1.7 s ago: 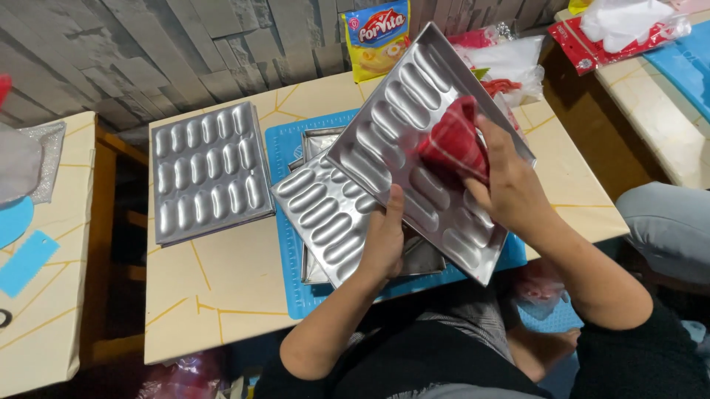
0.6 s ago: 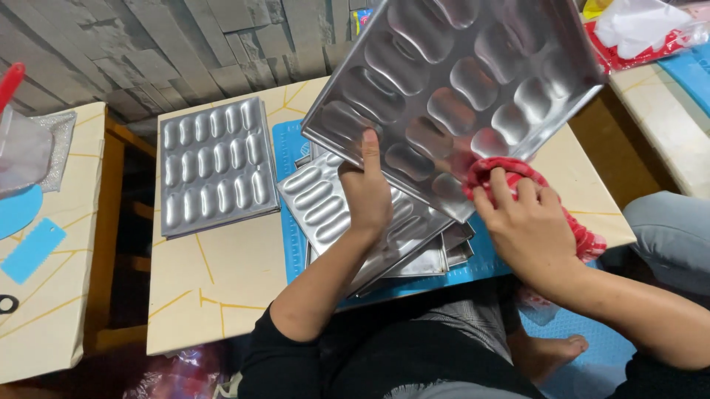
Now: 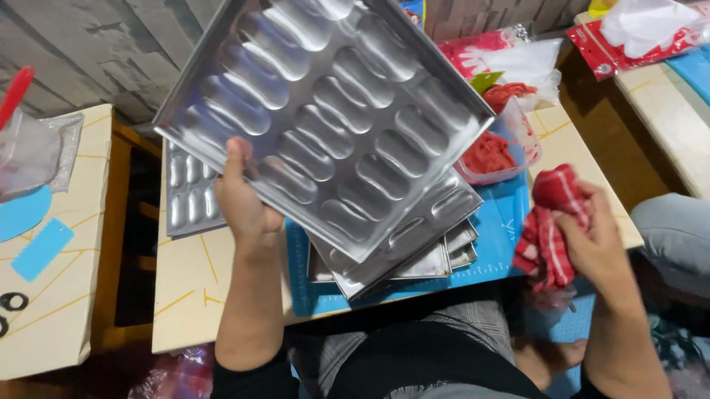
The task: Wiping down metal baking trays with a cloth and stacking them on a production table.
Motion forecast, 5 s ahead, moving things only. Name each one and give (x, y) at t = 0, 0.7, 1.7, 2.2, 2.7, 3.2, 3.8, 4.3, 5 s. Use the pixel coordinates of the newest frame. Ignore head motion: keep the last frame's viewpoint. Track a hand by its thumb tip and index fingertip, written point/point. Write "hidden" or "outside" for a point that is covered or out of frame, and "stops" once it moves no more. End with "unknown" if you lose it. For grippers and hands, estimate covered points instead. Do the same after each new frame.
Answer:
metal tray with oval molds: (324, 109) (186, 167) (221, 162) (225, 159) (278, 143) stops
red striped cloth: (552, 227) (536, 236) (506, 235) (551, 207) (563, 206) (562, 205) (561, 204) (560, 204) (563, 214)
metal tray with oval molds: (405, 233) (405, 233) (405, 233) (405, 233) (405, 233) (365, 200) (198, 156) (205, 153) (246, 103)
left hand: (232, 144)/(245, 149) (135, 189)/(140, 188) (161, 188)/(159, 191) (175, 174)/(154, 167) (276, 218)/(270, 207) (282, 202)/(280, 200) (169, 227)/(169, 230) (181, 216)/(179, 214) (194, 245)/(184, 244)
right hand: (560, 216)/(570, 187) (550, 224)/(558, 207) (516, 223)/(519, 204) (542, 206)/(537, 184) (540, 199)/(552, 181) (537, 199)/(551, 180) (535, 198)/(550, 180) (535, 198)/(548, 180) (518, 203)/(519, 200)

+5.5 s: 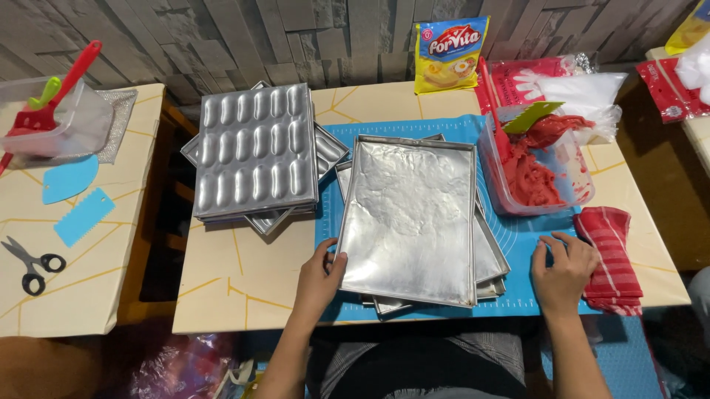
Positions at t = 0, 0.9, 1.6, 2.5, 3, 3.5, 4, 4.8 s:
flat crinkled metal tray: (408, 219) (238, 147) (248, 147) (230, 227) stops
flat smooth metal tray: (490, 253) (490, 253) (490, 253) (421, 222) (399, 196) (233, 141) (241, 143) (249, 145)
left hand: (343, 254)/(339, 240) (197, 227)/(209, 222) (207, 208)/(213, 199) (372, 253)/(354, 231) (324, 232)/(312, 204) (164, 173)/(175, 153) (177, 160)/(182, 142) (283, 225)/(288, 212)
right hand: (543, 242)/(543, 240) (538, 244)/(539, 240) (537, 244)/(538, 239) (505, 253)/(501, 249) (539, 254)/(518, 253) (527, 254)/(512, 252) (523, 254)/(510, 252) (510, 254)/(501, 238)

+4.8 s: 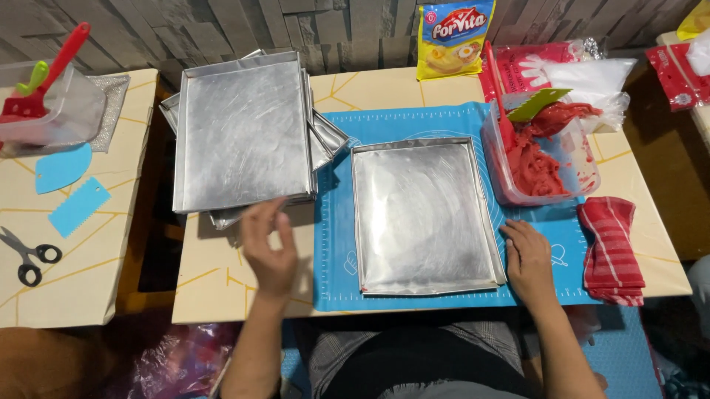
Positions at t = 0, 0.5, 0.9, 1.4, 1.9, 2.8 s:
left hand: (280, 215)/(285, 201) (308, 241)/(305, 235) (316, 240)/(302, 233) (319, 242)/(305, 234) (304, 247)/(304, 233) (359, 229)/(357, 227)
right hand: (510, 244)/(502, 228) (602, 181)/(598, 180) (575, 179)/(580, 186) (582, 182)/(587, 184) (632, 159)/(628, 188) (594, 123)/(582, 134)

